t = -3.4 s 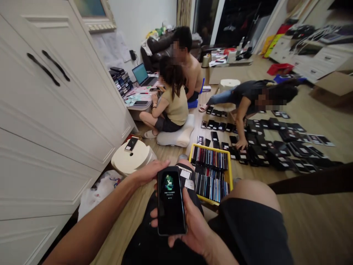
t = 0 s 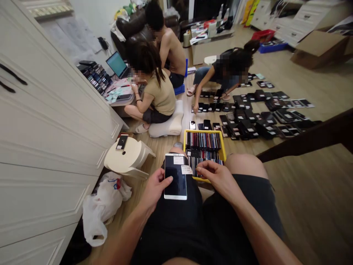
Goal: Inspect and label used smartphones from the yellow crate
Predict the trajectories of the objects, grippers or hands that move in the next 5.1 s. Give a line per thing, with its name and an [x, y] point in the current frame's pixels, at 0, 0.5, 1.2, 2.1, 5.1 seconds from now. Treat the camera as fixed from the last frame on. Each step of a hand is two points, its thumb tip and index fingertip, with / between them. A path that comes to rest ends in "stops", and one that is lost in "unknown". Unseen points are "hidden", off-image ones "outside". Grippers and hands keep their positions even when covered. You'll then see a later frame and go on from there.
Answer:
left hand: [173, 177]/[167, 179] [175, 176]/[168, 179] [175, 177]/[169, 179] [175, 177]/[169, 179] [177, 164]/[179, 163]

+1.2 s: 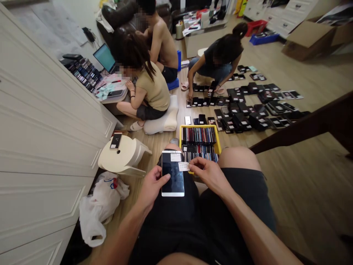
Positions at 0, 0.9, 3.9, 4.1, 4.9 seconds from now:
small white wipe: hidden hidden hidden [241, 151] [184, 150]
left hand: [170, 174]/[164, 177] [170, 174]/[164, 176] [172, 161]/[174, 159] [173, 162]/[175, 160] [174, 163]/[175, 161]

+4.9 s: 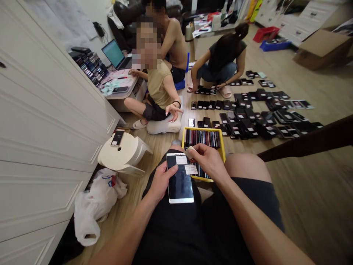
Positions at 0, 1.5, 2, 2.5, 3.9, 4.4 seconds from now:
white-gold smartphone with stickers: [180, 178] hidden hidden [164, 202] stops
smartphone with green wallpaper: hidden hidden hidden outside [174, 165] [170, 161]
small white wipe: [190, 152] outside hidden hidden hidden hidden

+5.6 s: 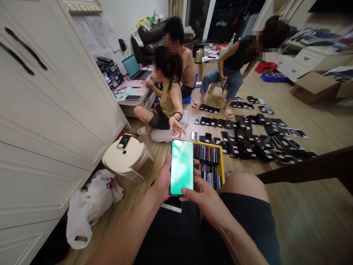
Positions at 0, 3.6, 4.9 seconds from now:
white-gold smartphone with stickers: [173, 204] [173, 204] [182, 193]
smartphone with green wallpaper: [182, 168] [135, 150] [135, 150]
left hand: [168, 151]/[197, 162] [162, 173]/[163, 181] [175, 177]/[175, 177]
right hand: [181, 185]/[178, 179] [193, 177]/[191, 181] [182, 194]/[186, 194]

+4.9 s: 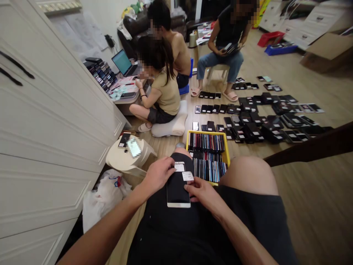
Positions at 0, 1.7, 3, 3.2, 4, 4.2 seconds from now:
left hand: [174, 170]/[173, 169] [181, 166]/[180, 165] [181, 165]/[179, 166] [179, 166]/[178, 167] [181, 166]/[179, 166] [178, 167]/[177, 168]

